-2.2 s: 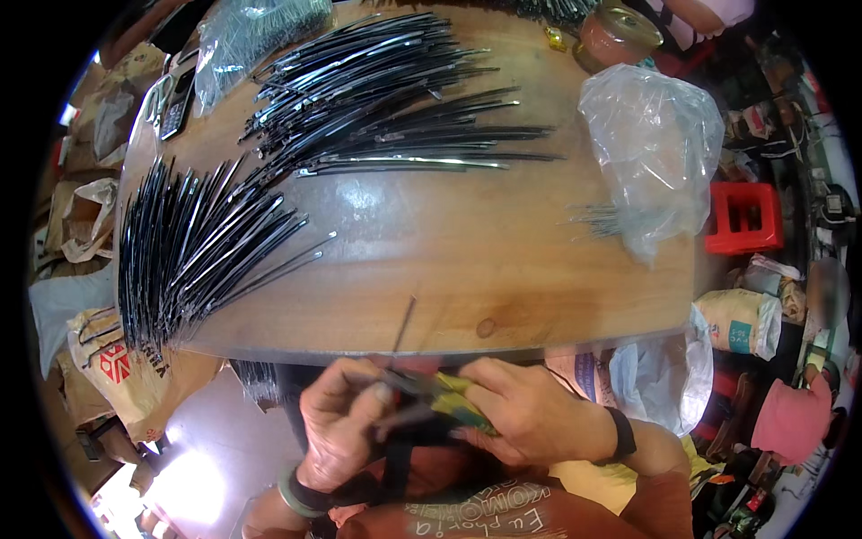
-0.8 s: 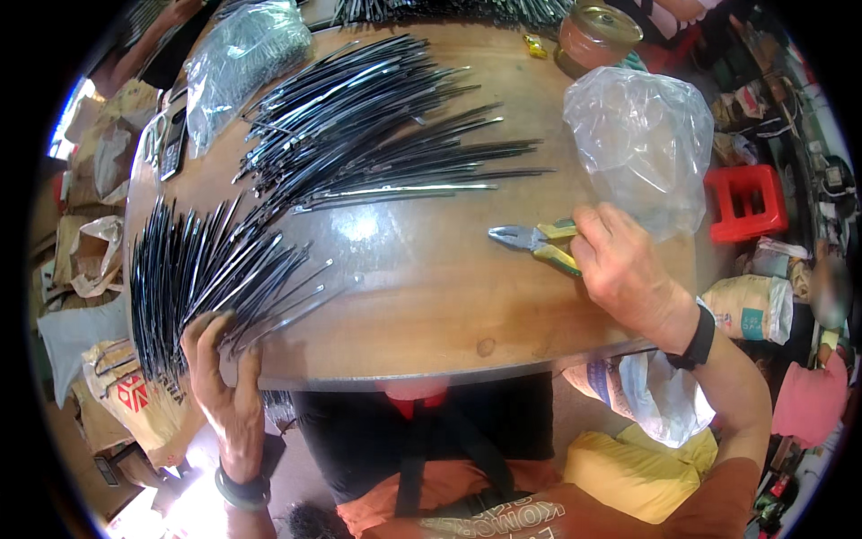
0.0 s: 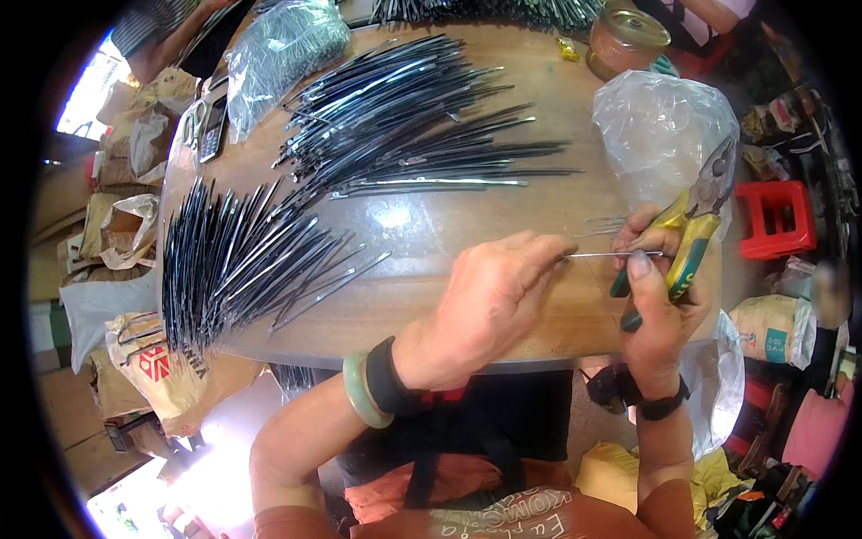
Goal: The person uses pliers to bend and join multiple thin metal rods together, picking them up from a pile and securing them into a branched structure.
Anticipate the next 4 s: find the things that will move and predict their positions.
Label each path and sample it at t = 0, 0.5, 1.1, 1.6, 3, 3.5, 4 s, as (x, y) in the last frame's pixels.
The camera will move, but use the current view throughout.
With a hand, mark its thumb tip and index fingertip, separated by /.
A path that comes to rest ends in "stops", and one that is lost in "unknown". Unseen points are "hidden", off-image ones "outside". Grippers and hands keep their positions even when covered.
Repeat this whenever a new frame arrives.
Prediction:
yellow and green pliers: (687, 226) (686, 269) (765, 265) (669, 285) (505, 381) (491, 392) (522, 408)
black hinged metal rod: hidden hidden hidden (373, 315) (439, 385) (464, 373) (460, 412)
thin silver wire: (609, 253) (548, 302) (607, 298) hidden (438, 439) hidden hidden
left hand: (544, 274)/(565, 243) (366, 213)/(368, 177) (309, 170)/(306, 161) (389, 377)/(390, 315) (431, 418)/(462, 384) (468, 397)/(480, 395) (457, 406)/(459, 399)
right hand: (630, 257)/(639, 237) (645, 308)/(647, 292) (709, 310)/(719, 284) (711, 314)/(732, 292) (532, 402)/(525, 383) (523, 401)/(513, 386) (517, 446)/(510, 414)

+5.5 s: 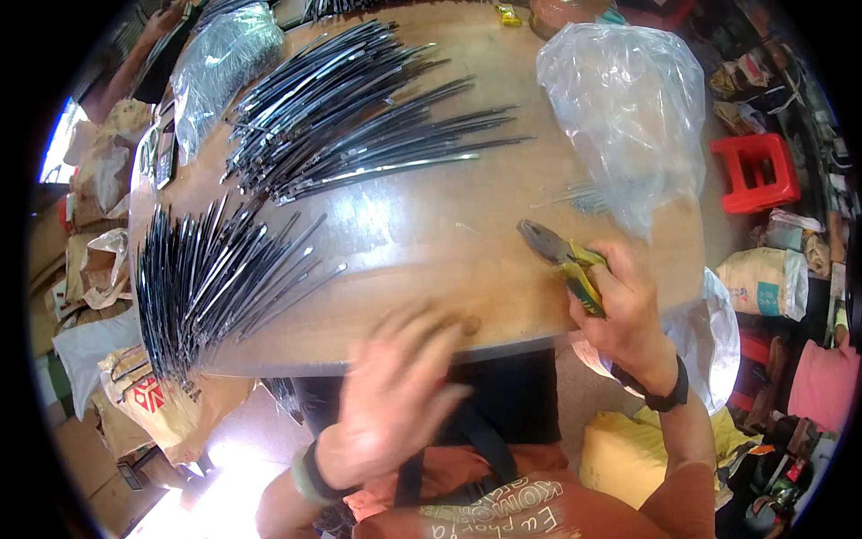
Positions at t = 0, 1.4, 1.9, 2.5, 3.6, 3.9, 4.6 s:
yellow and green pliers: (568, 261) (635, 271) (629, 280) (664, 301) (473, 349) (512, 352) (476, 387)
black hinged metal rod: hidden hidden (338, 284) (414, 364) (464, 331) (441, 352) (428, 376)
thin silver wire: (509, 243) hidden (488, 375) (479, 376) (402, 420) hidden hidden
left hand: (450, 387)/(453, 321) (312, 188)/(313, 172) (314, 338)/(328, 279) (421, 391)/(426, 366) (426, 379)/(445, 362) (442, 373)/(456, 376) (405, 386)/(412, 370)
right hand: (583, 289)/(586, 266) (605, 320)/(600, 310) (604, 346)/(596, 331) (603, 335)/(618, 322) (506, 362)/(490, 344) (523, 345)/(510, 328) (496, 420)/(483, 383)

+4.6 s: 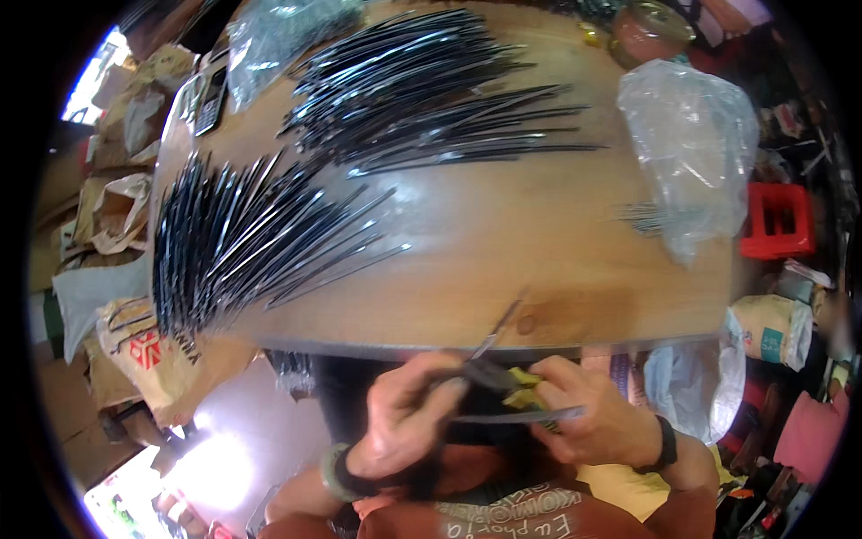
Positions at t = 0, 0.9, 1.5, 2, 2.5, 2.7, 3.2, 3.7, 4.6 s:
yellow and green pliers: (520, 388) (607, 188) (793, 267) (710, 299) (677, 300) (701, 295) (668, 332) (543, 336) (565, 384)
black hinged metal rod: (471, 372) (366, 268) stops
black hinged metal rod: hidden hidden hidden hidden (383, 155) (395, 305) (473, 373) (480, 356) (504, 387)
thin silver wire: hidden hidden (746, 263) (662, 341) (574, 397) (571, 375) (551, 365) (482, 406) hidden
left hand: (456, 379)/(466, 363) (355, 202)/(363, 169) (374, 167)/(377, 156) (393, 179)/(387, 162) (351, 198)/(358, 196) (402, 356)/(409, 293) (483, 394)/(491, 377) (468, 397)/(492, 377) (501, 378)/(503, 367)
right hand: (534, 422)/(530, 385) (651, 225)/(654, 208) (757, 272)/(759, 256) (712, 317)/(709, 297) (665, 339)/(659, 326) (667, 335)/(666, 322) (620, 351)/(628, 329) (570, 360)/(567, 340) (564, 419)/(560, 387)

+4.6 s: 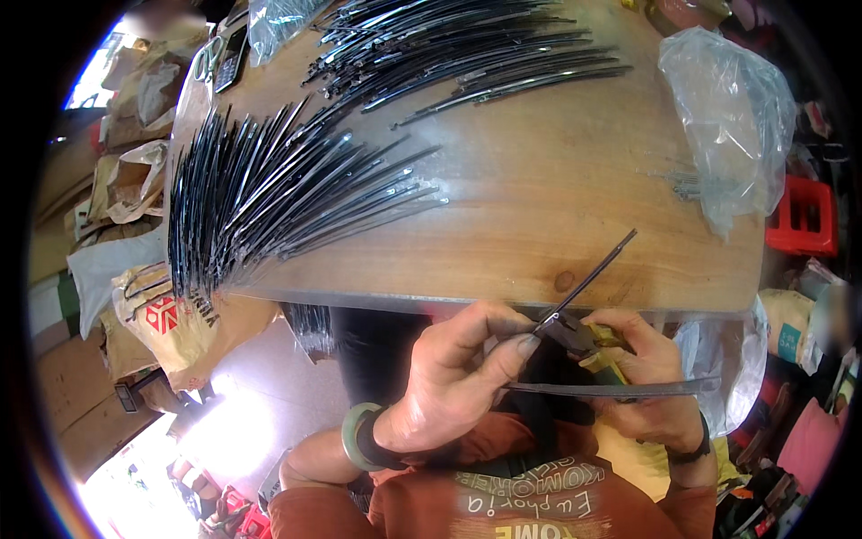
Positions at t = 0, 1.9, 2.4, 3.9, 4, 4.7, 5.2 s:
yellow and green pliers: (593, 350) (633, 161) (791, 251) (564, 313) (556, 314) (601, 350) (567, 356)
black hinged metal rod: (533, 348) (379, 246) stops
black hinged metal rod: hidden hidden hidden (481, 321) (478, 323) (489, 327) (529, 341)
thin silver wire: hidden hidden (678, 232) (522, 357) (517, 358) hidden hidden
left hand: (529, 338)/(532, 327) (376, 181)/(378, 154) (390, 110)/(399, 98) (499, 380)/(509, 368) (499, 378)/(506, 364) (513, 338)/(527, 351) (508, 348)/(514, 339)
right hand: (589, 389)/(588, 354) (674, 192)/(678, 179) (740, 265)/(748, 249) (594, 332)/(590, 311) (585, 334)/(580, 317) (595, 350)/(598, 328) (578, 393)/(571, 357)

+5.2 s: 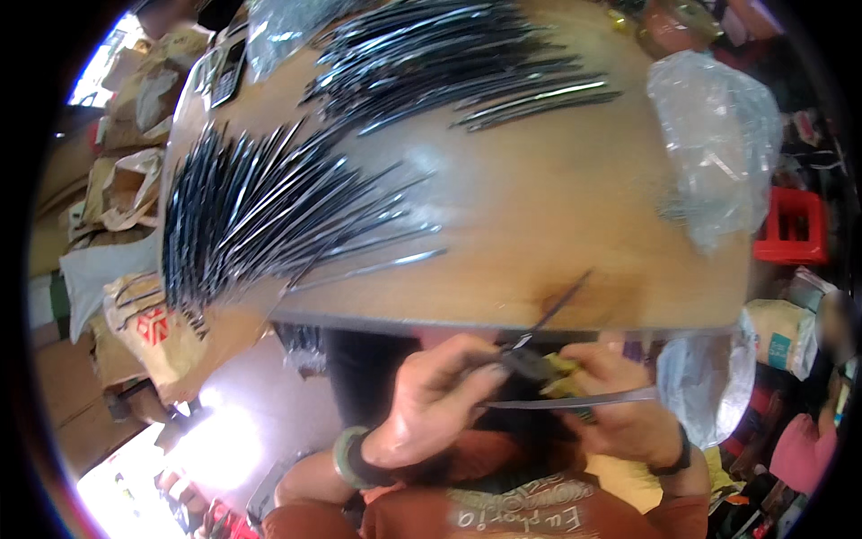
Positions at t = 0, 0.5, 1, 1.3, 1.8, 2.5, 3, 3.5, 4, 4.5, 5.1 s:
yellow and green pliers: (555, 375) (639, 208) (656, 171) (789, 283) (724, 276) (693, 300) (751, 300) (641, 327) (557, 337) (614, 347) (543, 371)
black hinged metal rod: (517, 361) (346, 274) (380, 267) stops
black hinged metal rod: hidden hidden hidden hidden hidden (425, 208) (470, 346) (495, 353) (480, 340) (501, 343) (504, 350)
thin silver wire: hidden hidden hidden (708, 303) (670, 360) (619, 418) (587, 339) (550, 359) (497, 397) hidden hidden
left hand: (497, 368)/(503, 360) (309, 281)/(311, 278) (419, 328)/(417, 279) (632, 335)/(660, 278) (471, 133)/(469, 106) (382, 240)/(386, 226) (490, 368)/(496, 347) (501, 384)/(509, 366) (478, 380)/(511, 359) (509, 351)/(520, 355) (483, 360)/(493, 344)
right hand: (566, 410)/(559, 376) (643, 249)/(652, 223) (685, 205)/(690, 191) (717, 304)/(737, 288) (706, 298)/(701, 290) (684, 351)/(672, 342) (686, 336)/(693, 319) (627, 331)/(639, 313) (592, 351)/(586, 335) (597, 363)/(601, 349) (559, 408)/(562, 375)

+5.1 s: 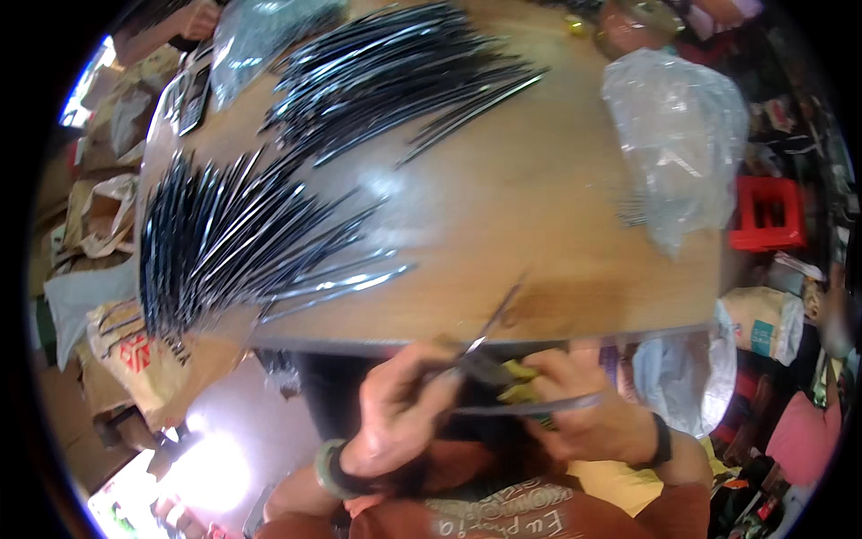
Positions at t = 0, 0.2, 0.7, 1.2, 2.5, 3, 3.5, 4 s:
yellow and green pliers: (512, 383) (462, 359) (558, 175) (777, 252) (682, 283) (693, 302) (708, 317) (613, 344)
black hinged metal rod: (466, 367) (408, 322) (348, 288) stops
black hinged metal rod: hidden hidden hidden hidden (441, 125) (359, 270) (438, 372) (460, 365)
thin silver wire: hidden hidden hidden (676, 267) hidden (582, 344) (546, 369) (512, 374)
left hand: (449, 376)/(457, 361) (396, 342)/(399, 340) (279, 304)/(267, 263) (604, 296)/(635, 249) (414, 144)/(408, 139) (333, 314)/(338, 275) (456, 394)/(458, 369) (464, 392)/(470, 372)
right hand: (530, 418)/(530, 386) (487, 401)/(490, 368) (607, 193)/(608, 183) (687, 273)/(712, 244) (687, 313)/(675, 305) (660, 346)/(656, 326) (652, 346)/(660, 333) (599, 352)/(605, 334)

